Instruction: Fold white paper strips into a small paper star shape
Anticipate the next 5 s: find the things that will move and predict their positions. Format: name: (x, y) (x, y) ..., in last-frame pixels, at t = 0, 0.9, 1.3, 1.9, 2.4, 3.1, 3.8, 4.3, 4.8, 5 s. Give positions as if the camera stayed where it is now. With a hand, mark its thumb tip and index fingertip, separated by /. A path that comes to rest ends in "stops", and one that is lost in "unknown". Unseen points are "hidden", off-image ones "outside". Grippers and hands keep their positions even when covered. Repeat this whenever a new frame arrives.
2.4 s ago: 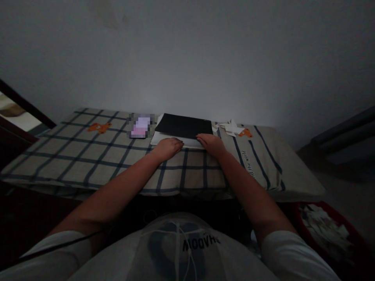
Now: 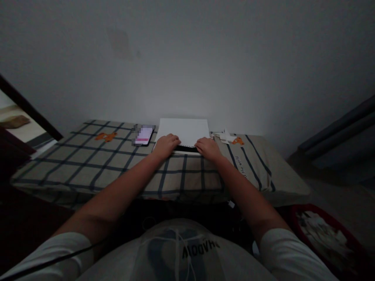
left hand: (178, 145)/(180, 143) (187, 148)/(185, 149) (186, 148)/(185, 149) (186, 147)/(183, 149) (186, 147)/(182, 148) (195, 156)/(195, 152) (197, 157)/(197, 150) (197, 159)/(197, 151) (199, 159)/(199, 150) (201, 161)/(200, 151)
right hand: (197, 147)/(196, 147) (193, 149)/(193, 151) (193, 149)/(193, 150) (194, 149)/(194, 151) (195, 148)/(195, 150) (194, 148)/(195, 150) (202, 148)/(203, 149) (204, 149)/(203, 150) stops

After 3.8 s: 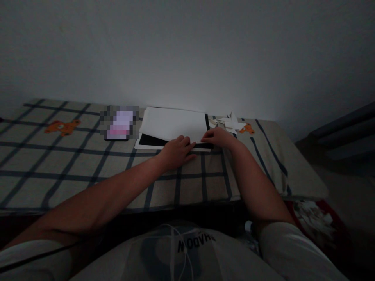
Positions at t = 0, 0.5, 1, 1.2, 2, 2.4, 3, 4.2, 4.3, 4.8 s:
left hand: (196, 156)/(195, 144) (196, 157)/(196, 146) (198, 158)/(197, 144) (201, 162)/(199, 146) (201, 162)/(197, 145) (201, 162)/(197, 147) (200, 161)/(197, 145) (192, 160)/(186, 144) (191, 160)/(186, 145) (188, 159)/(188, 145)
right hand: (202, 141)/(202, 142) (204, 142)/(203, 143) (206, 142)/(203, 143) (206, 142)/(203, 143) (201, 155)/(197, 146) (200, 155)/(196, 145) (205, 152)/(203, 145) (201, 153)/(197, 145) (201, 153)/(196, 145) (194, 150)/(195, 149)

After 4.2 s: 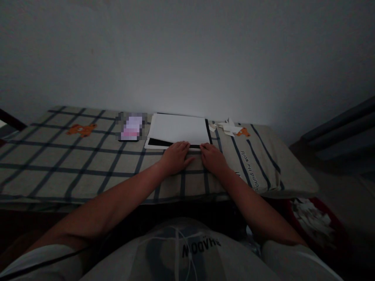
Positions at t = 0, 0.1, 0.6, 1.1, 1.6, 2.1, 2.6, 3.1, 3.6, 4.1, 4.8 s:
left hand: (195, 158)/(190, 145) (194, 158)/(190, 145) (192, 157)/(192, 146) (191, 157)/(191, 145) (184, 157)/(184, 146) (185, 157)/(183, 145) (185, 157)/(183, 146) (185, 158)/(184, 145) (185, 157)/(186, 147) (183, 155)/(181, 146) (184, 158)/(182, 146)
right hand: (203, 153)/(199, 146) (203, 153)/(199, 146) (197, 149)/(198, 149) (195, 151)/(190, 146) (196, 150)/(192, 146) (196, 150)/(192, 145) (190, 152)/(185, 145) stops

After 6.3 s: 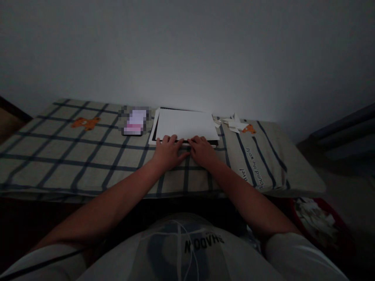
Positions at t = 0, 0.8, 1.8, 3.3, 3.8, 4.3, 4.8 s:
left hand: (188, 153)/(183, 140) (184, 151)/(172, 138) (180, 151)/(165, 137) (189, 155)/(185, 141) (194, 154)/(186, 142) (192, 153)/(186, 142) (192, 152)/(189, 141)

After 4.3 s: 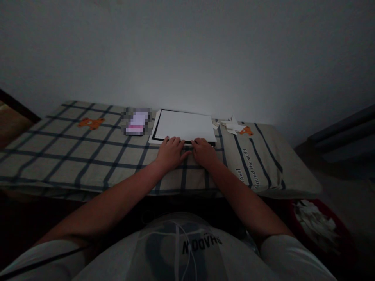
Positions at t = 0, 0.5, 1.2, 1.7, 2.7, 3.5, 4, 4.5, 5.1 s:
left hand: (190, 152)/(184, 142) (189, 152)/(187, 141) (191, 152)/(189, 142) (191, 153)/(189, 142) (193, 153)/(192, 140) (192, 152)/(191, 138) (191, 152)/(189, 138) (191, 152)/(191, 141) (192, 153)/(192, 140)

